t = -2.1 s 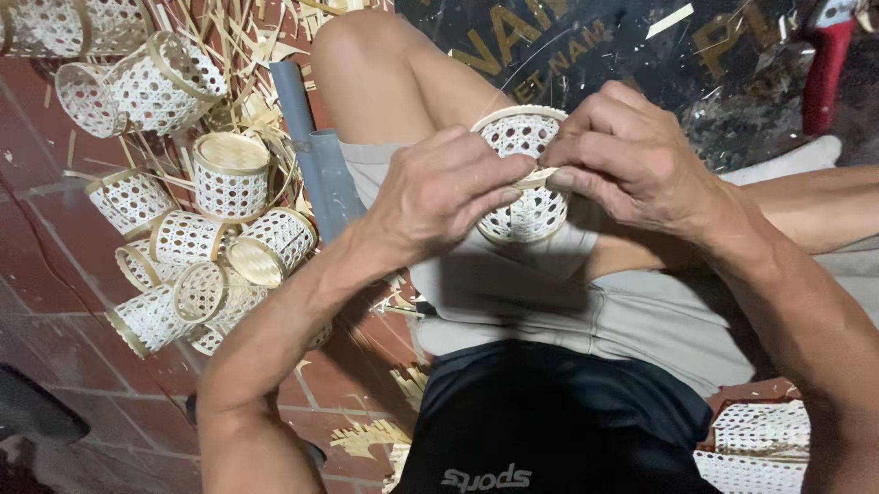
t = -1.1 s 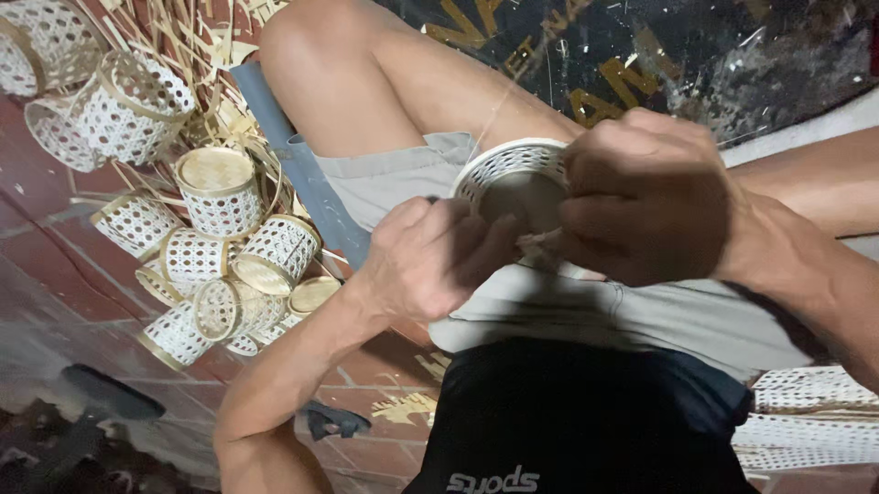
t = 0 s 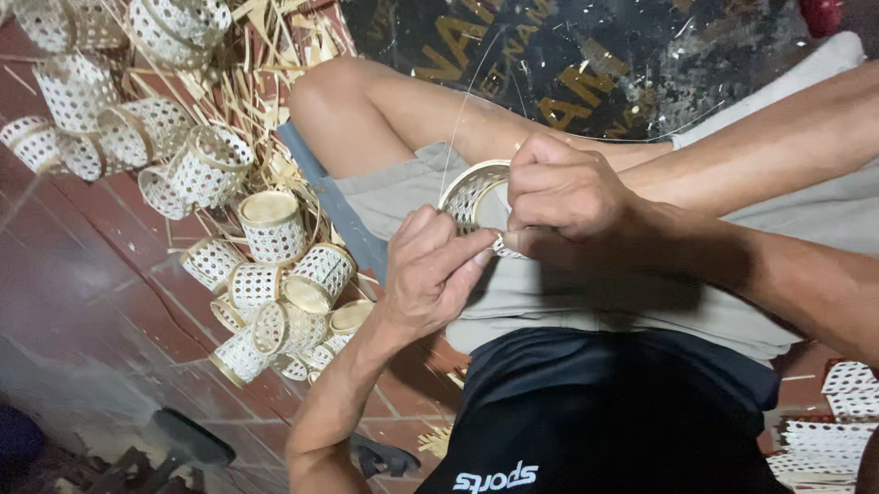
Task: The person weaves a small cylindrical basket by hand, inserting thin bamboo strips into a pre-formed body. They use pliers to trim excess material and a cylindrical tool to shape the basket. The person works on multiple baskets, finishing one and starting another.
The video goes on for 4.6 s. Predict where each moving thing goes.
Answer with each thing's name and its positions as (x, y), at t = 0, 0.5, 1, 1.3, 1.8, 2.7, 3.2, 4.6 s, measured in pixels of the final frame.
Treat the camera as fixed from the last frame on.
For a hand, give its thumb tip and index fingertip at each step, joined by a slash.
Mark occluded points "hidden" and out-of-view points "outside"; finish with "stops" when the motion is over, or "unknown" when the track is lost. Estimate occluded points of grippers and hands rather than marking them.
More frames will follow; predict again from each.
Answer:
small woven bamboo cylinder basket: (488, 206) (493, 201) (487, 203) (485, 201) (475, 198) (475, 193) (476, 195) (486, 196)
left hand: (487, 251)/(492, 233) (486, 245)/(491, 226) (492, 244)/(497, 227) (495, 245)/(488, 231) (457, 248)/(454, 238) (449, 253)/(447, 247) (449, 256)/(446, 251) (474, 263)/(465, 254)
right hand: (509, 237)/(524, 233) (517, 232)/(530, 227) (514, 233)/(529, 225) (528, 246)/(534, 234) (523, 229)/(517, 220) (564, 227)/(547, 215) (510, 239)/(513, 226) (545, 239)/(521, 222)

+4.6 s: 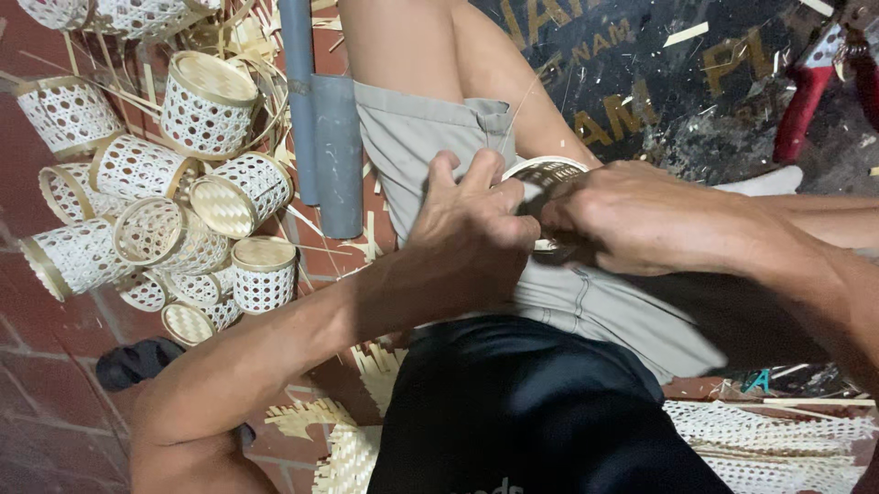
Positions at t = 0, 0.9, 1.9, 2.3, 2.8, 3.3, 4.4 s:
small woven bamboo cylinder basket: (545, 202) (655, 137) (656, 108) (648, 103) (643, 105) (615, 159) (638, 93)
left hand: (518, 258)/(513, 247) (604, 170)/(643, 115) (636, 161)/(650, 146) (625, 159)/(655, 145) (618, 170)/(652, 143) (586, 218)/(604, 209) (594, 145)/(607, 134)
right hand: (577, 258)/(555, 236) (712, 138)/(720, 114) (674, 162)/(682, 139) (660, 155)/(697, 154) (649, 160)/(673, 145) (627, 223)/(626, 203) (637, 140)/(667, 133)

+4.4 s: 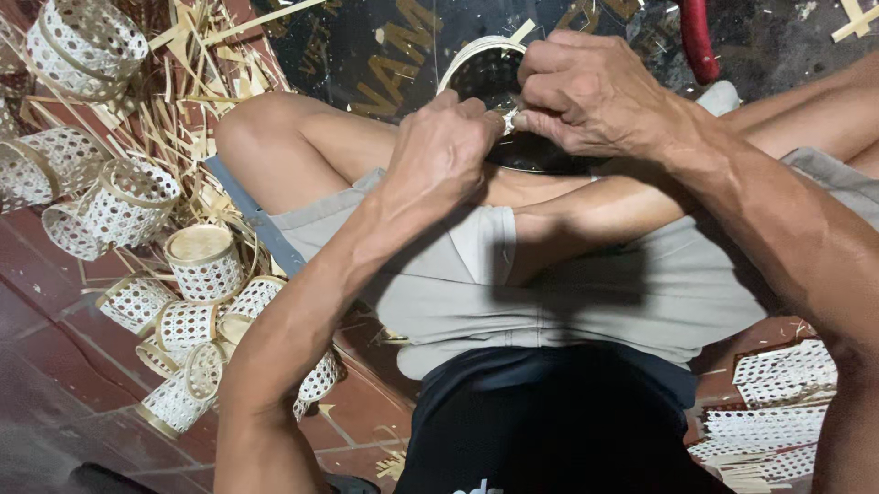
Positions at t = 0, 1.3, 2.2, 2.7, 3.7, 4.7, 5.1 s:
small woven bamboo cylinder basket: (490, 85) (420, 164) (413, 154) (421, 163) (472, 81) (484, 68) (484, 77)
left hand: (478, 150)/(483, 135) (426, 220)/(426, 206) (423, 208)/(407, 210) (431, 219)/(431, 198) (470, 152)/(472, 131) (458, 60)/(434, 6) (449, 56)/(454, 14)
right hand: (518, 125)/(540, 106) (466, 194)/(473, 176) (455, 179)/(464, 159) (470, 188)/(482, 174) (512, 116)/(502, 97) (501, 52)/outside (495, 41)/(476, 9)

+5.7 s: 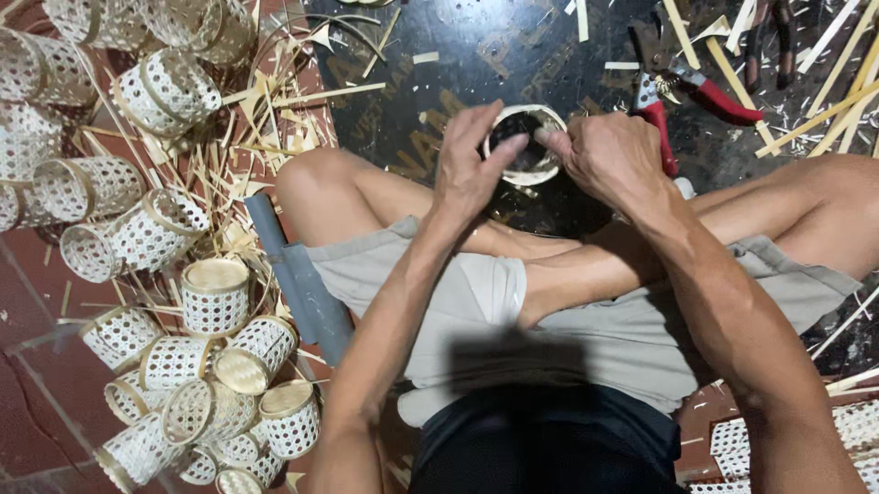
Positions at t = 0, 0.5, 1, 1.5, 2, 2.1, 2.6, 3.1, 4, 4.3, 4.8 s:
small woven bamboo cylinder basket: (526, 144) (535, 155) (530, 155) (532, 155) (527, 172) (528, 172) (522, 189) (526, 197) (528, 203) stops
left hand: (510, 139)/(497, 107) (509, 152)/(503, 111) (503, 149)/(496, 116) (506, 155)/(501, 119) (492, 161)/(485, 131) (504, 160)/(498, 132) (508, 157)/(498, 152) (519, 168)/(490, 161) (495, 194)/(495, 190) (499, 202)/(498, 181) (512, 186)/(521, 157)
right hand: (543, 138)/(577, 142) (528, 125)/(558, 124) (530, 126)/(554, 120) (537, 121)/(554, 117) (577, 134)/(578, 113) (565, 173)/(571, 153) (547, 178)/(554, 170) (546, 177)/(553, 163) (557, 183)/(559, 177) (559, 180)/(559, 171) (551, 183)/(545, 163)

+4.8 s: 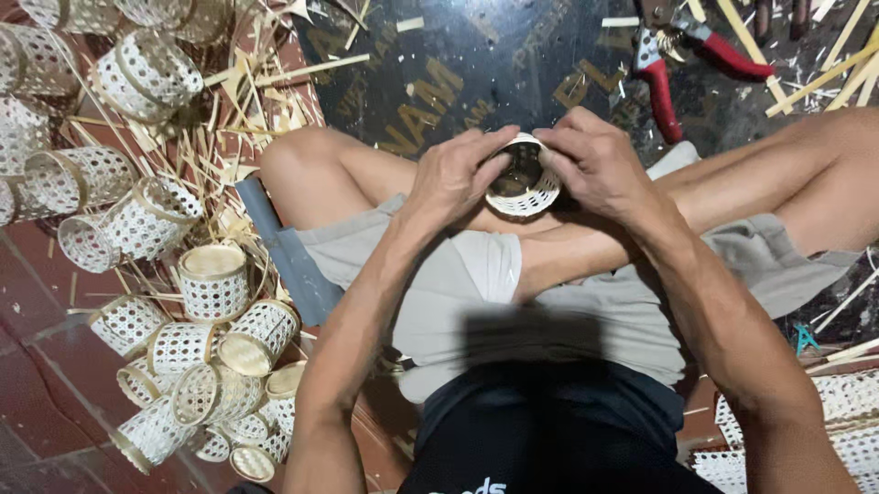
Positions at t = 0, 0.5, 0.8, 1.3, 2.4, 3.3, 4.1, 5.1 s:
small woven bamboo cylinder basket: (522, 177) (524, 170) (525, 171) (543, 187) (534, 140) (526, 130) (530, 117) (528, 144)
left hand: (505, 157)/(513, 124) (493, 179)/(490, 151) (493, 170)/(488, 150) (468, 169)/(483, 153) (497, 158)/(496, 129) (495, 170)/(486, 127) (465, 157)/(467, 146) (501, 134)/(494, 108)
right hand: (546, 151)/(540, 130) (557, 161)/(565, 151) (555, 155)/(562, 151) (585, 162)/(584, 136) (571, 118)/(570, 107) (566, 141)/(570, 110) (571, 130)/(571, 110) (552, 132)/(567, 92)

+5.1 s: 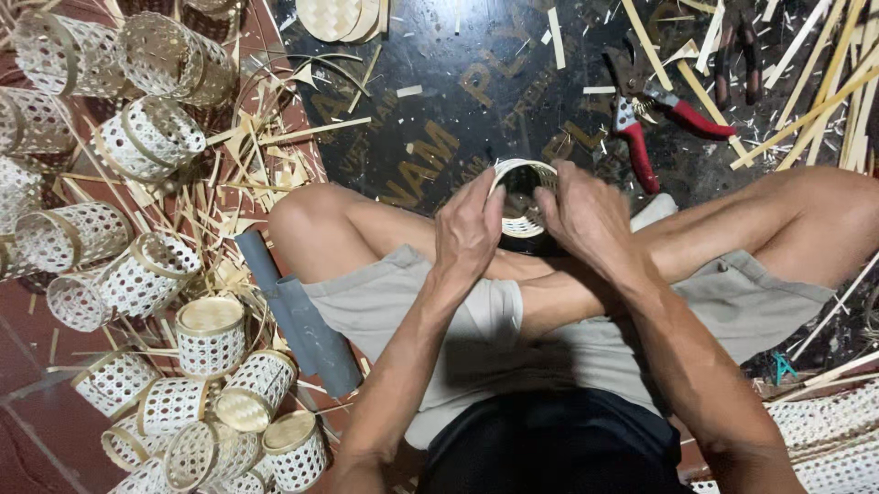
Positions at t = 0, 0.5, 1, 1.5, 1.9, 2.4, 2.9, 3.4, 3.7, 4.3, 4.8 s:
small woven bamboo cylinder basket: (523, 199) (526, 189) (524, 185) (540, 180) (519, 170) (511, 156) (509, 160) (501, 162) (500, 166) (506, 178) (531, 164)
round woven bamboo base disc: hidden hidden hidden hidden outside outside (509, 153) (504, 170) (501, 173) (505, 178) hidden
left hand: (499, 191)/(491, 168) (496, 175)/(502, 150) (497, 170)/(501, 141) (506, 166)/(510, 150) (496, 178)/(500, 170) (490, 138)/(479, 121) (472, 170)/(476, 142) (487, 188)/(488, 171) (481, 181)/(481, 169) (482, 171)/(480, 142) (492, 163)/(487, 146)
right hand: (544, 189)/(556, 153) (549, 173)/(551, 147) (554, 173)/(554, 142) (521, 68)/(538, 47) outside outside (568, 173)/(546, 151) (541, 164)/(532, 154) (527, 165)/(532, 151) (527, 147)/(536, 136) (520, 190)/(502, 175)

